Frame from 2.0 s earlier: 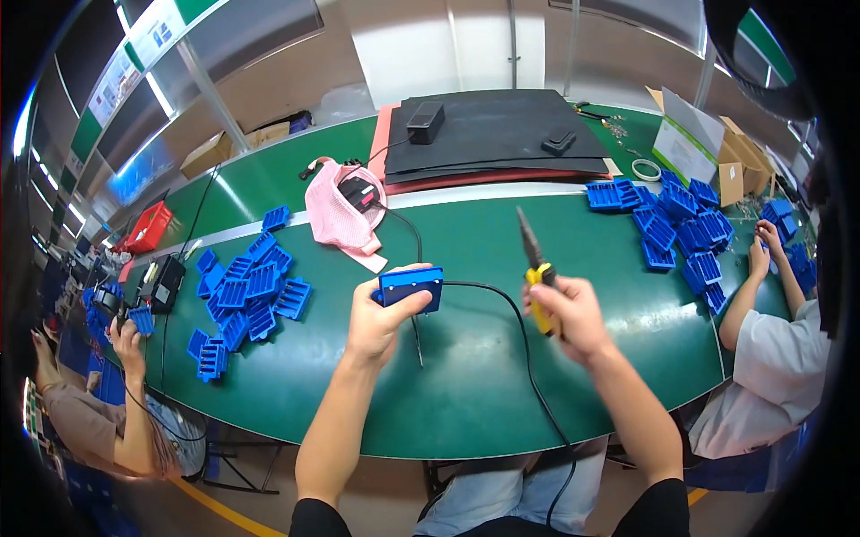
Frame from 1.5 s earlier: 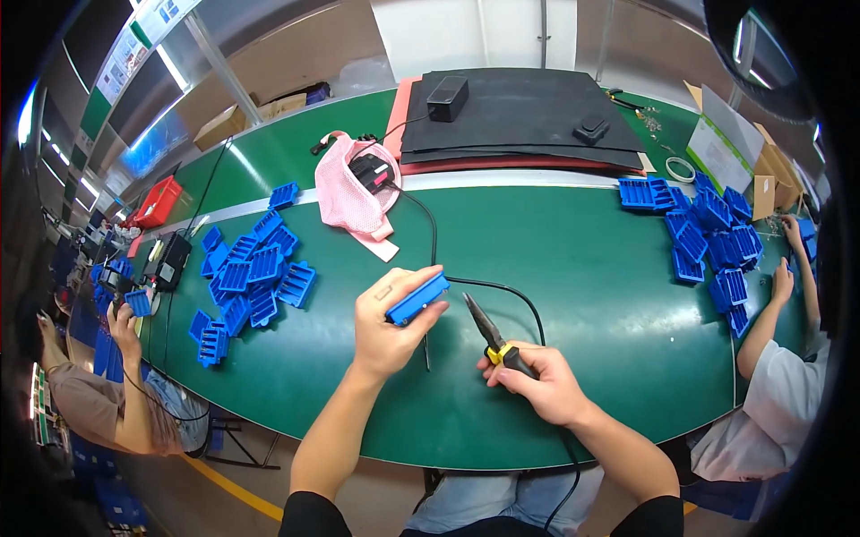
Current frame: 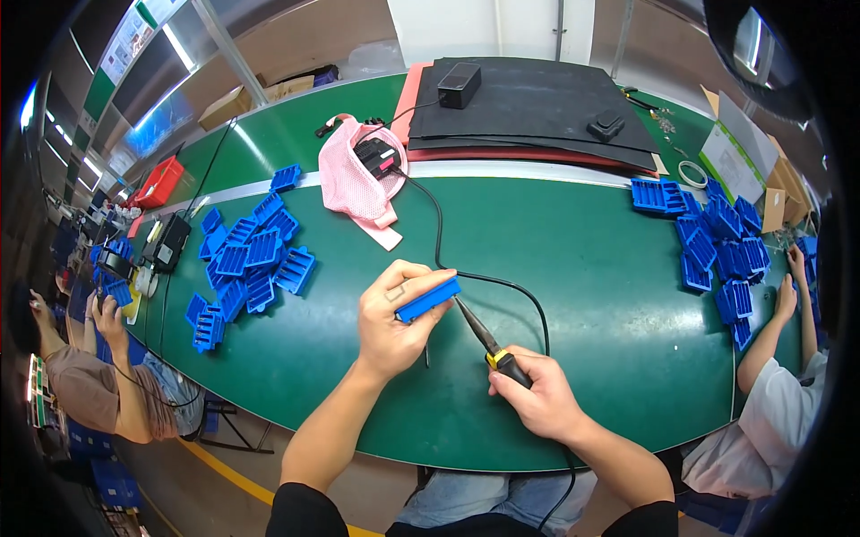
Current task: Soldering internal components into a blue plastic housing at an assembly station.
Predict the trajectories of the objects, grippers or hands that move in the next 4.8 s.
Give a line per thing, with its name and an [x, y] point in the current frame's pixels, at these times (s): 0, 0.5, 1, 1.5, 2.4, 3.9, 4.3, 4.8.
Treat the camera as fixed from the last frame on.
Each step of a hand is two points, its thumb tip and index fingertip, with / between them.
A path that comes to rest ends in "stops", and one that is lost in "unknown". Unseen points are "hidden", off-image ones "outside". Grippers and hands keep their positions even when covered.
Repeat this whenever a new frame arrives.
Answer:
blue plastic battery housing: [429, 299] [446, 289] [441, 302] [439, 303] [441, 316] [448, 317] [427, 313] [484, 319]
yellow and black needle-nose pliers: [497, 356] [508, 358] [493, 368] [493, 366] [480, 391] [489, 391] [532, 363] [626, 297]
left hand: [449, 302]/[454, 273] [443, 304]/[461, 283] [456, 306]/[458, 271] [456, 309]/[462, 276] [456, 314]/[453, 284] [469, 318]/[466, 291] [452, 315]/[445, 292] [473, 327]/[480, 298]
right hand: [494, 380]/[496, 387] [505, 378]/[505, 390] [492, 390]/[485, 392] [490, 387]/[497, 399] [482, 414]/[473, 409] [488, 413]/[492, 419] [527, 391]/[526, 383] [621, 315]/[631, 314]

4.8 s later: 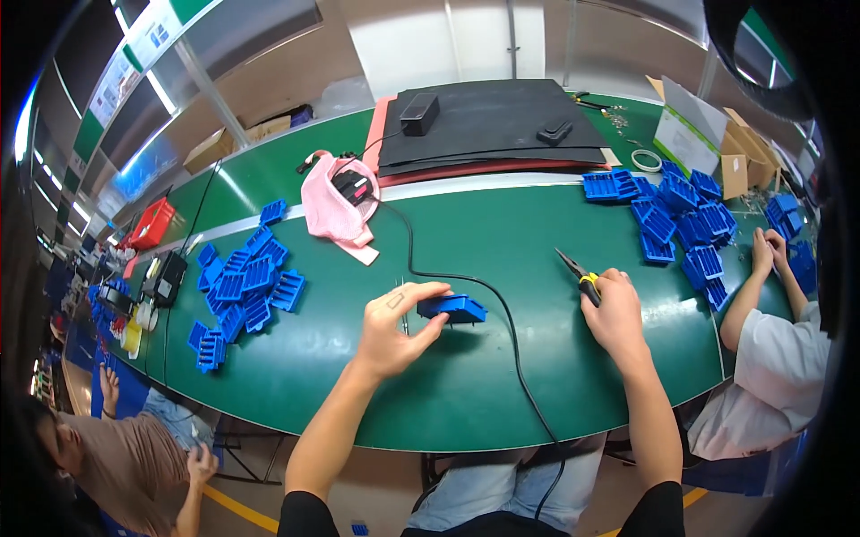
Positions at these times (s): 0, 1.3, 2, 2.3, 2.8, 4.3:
blue plastic battery housing: [451, 310] [500, 331] [490, 310] [488, 318] [490, 330] [489, 355]
left hand: [444, 319]/[446, 292] [474, 349]/[484, 313] [476, 347]/[480, 312] [483, 351]/[478, 303] [473, 340]/[481, 316] [474, 362]/[476, 341]
right hand: [586, 298]/[596, 295] [493, 341]/[505, 328] [506, 329]/[509, 282] [498, 339]/[495, 313] [503, 341]/[494, 317] [492, 370]/[496, 357]

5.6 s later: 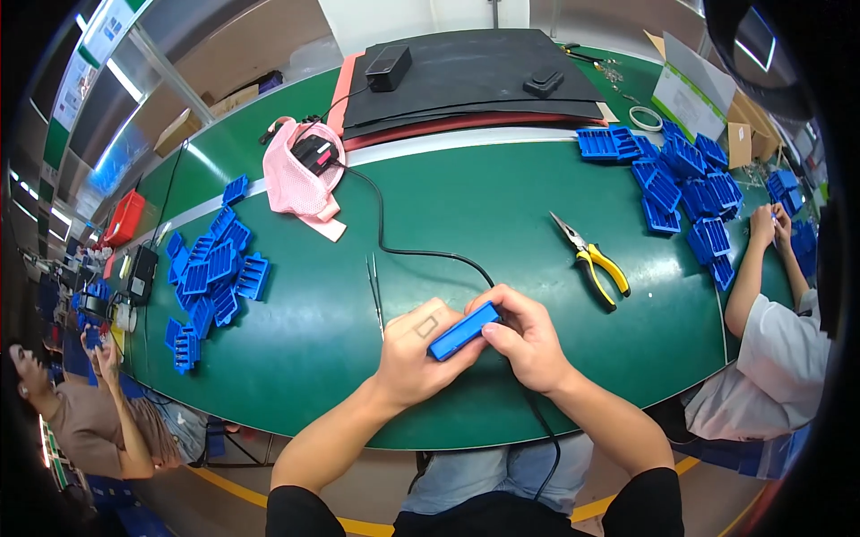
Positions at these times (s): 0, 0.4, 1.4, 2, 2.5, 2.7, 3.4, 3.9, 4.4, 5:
blue plastic battery housing: [464, 332] [469, 337] [489, 356] [469, 313] [461, 326] [462, 326] [466, 331] [456, 342] [463, 331] [461, 311]
left hand: [482, 338]/[471, 324] [482, 341]/[470, 336] [482, 356]/[473, 341] [454, 323]/[460, 305] [445, 321]/[450, 310] [446, 322]/[450, 313] [448, 329]/[453, 319] [437, 345]/[451, 329] [440, 338]/[452, 313] [447, 329]/[456, 306]
right hand: [484, 330]/[472, 316] [485, 333]/[478, 320] [499, 358]/[485, 336] [477, 328]/[481, 309] [461, 344]/[466, 332] [460, 346]/[462, 333] [462, 350]/[466, 331] [457, 361]/[466, 339] [463, 350]/[469, 329] [479, 329]/[480, 277]

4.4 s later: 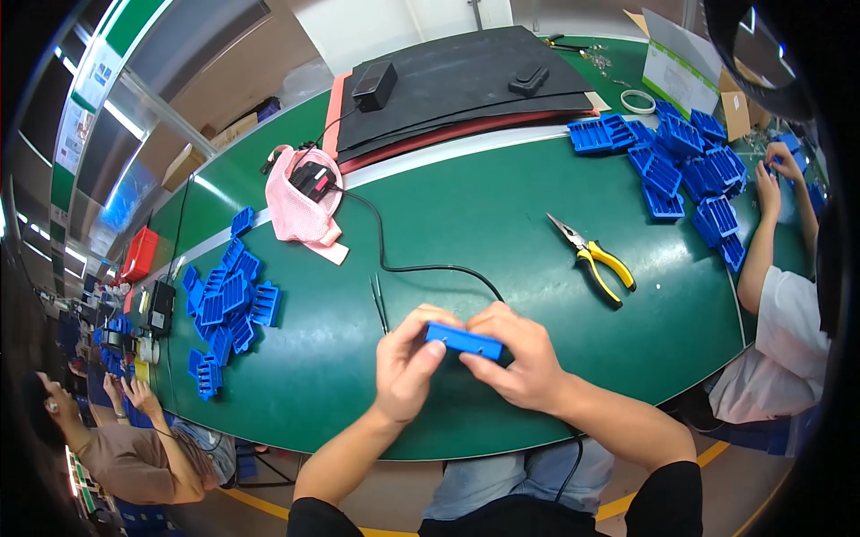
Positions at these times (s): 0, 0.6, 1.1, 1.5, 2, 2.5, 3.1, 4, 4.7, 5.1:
blue plastic battery housing: [464, 342] [460, 323] [465, 330] [491, 328] [489, 328] [484, 326] [454, 345] [469, 355] [481, 326] [492, 331]
left hand: [440, 352]/[452, 326] [450, 341]/[454, 319] [470, 342]/[455, 318] [469, 343]/[463, 307] [457, 337]/[455, 315] [474, 351]/[461, 320] [468, 343]/[467, 314] [475, 352]/[480, 322] [465, 340]/[467, 311] [472, 346]/[474, 320]
right hand: [465, 361]/[469, 340] [481, 339]/[475, 289] [482, 339]/[471, 316] [481, 344]/[476, 322] [475, 344]/[468, 328] [476, 337]/[469, 321] [475, 342]/[451, 305] [487, 345]/[457, 326] [485, 324]/[488, 313] [490, 328]/[494, 314]

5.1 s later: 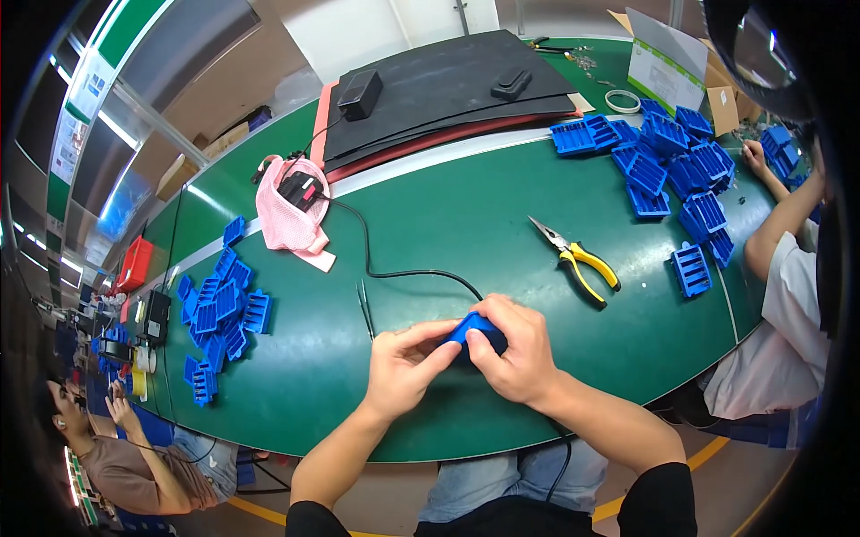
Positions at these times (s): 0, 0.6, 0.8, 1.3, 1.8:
blue plastic battery housing: [476, 334] [454, 336] stops
right hand: [472, 331]/[477, 317] [461, 342]/[457, 319] stops

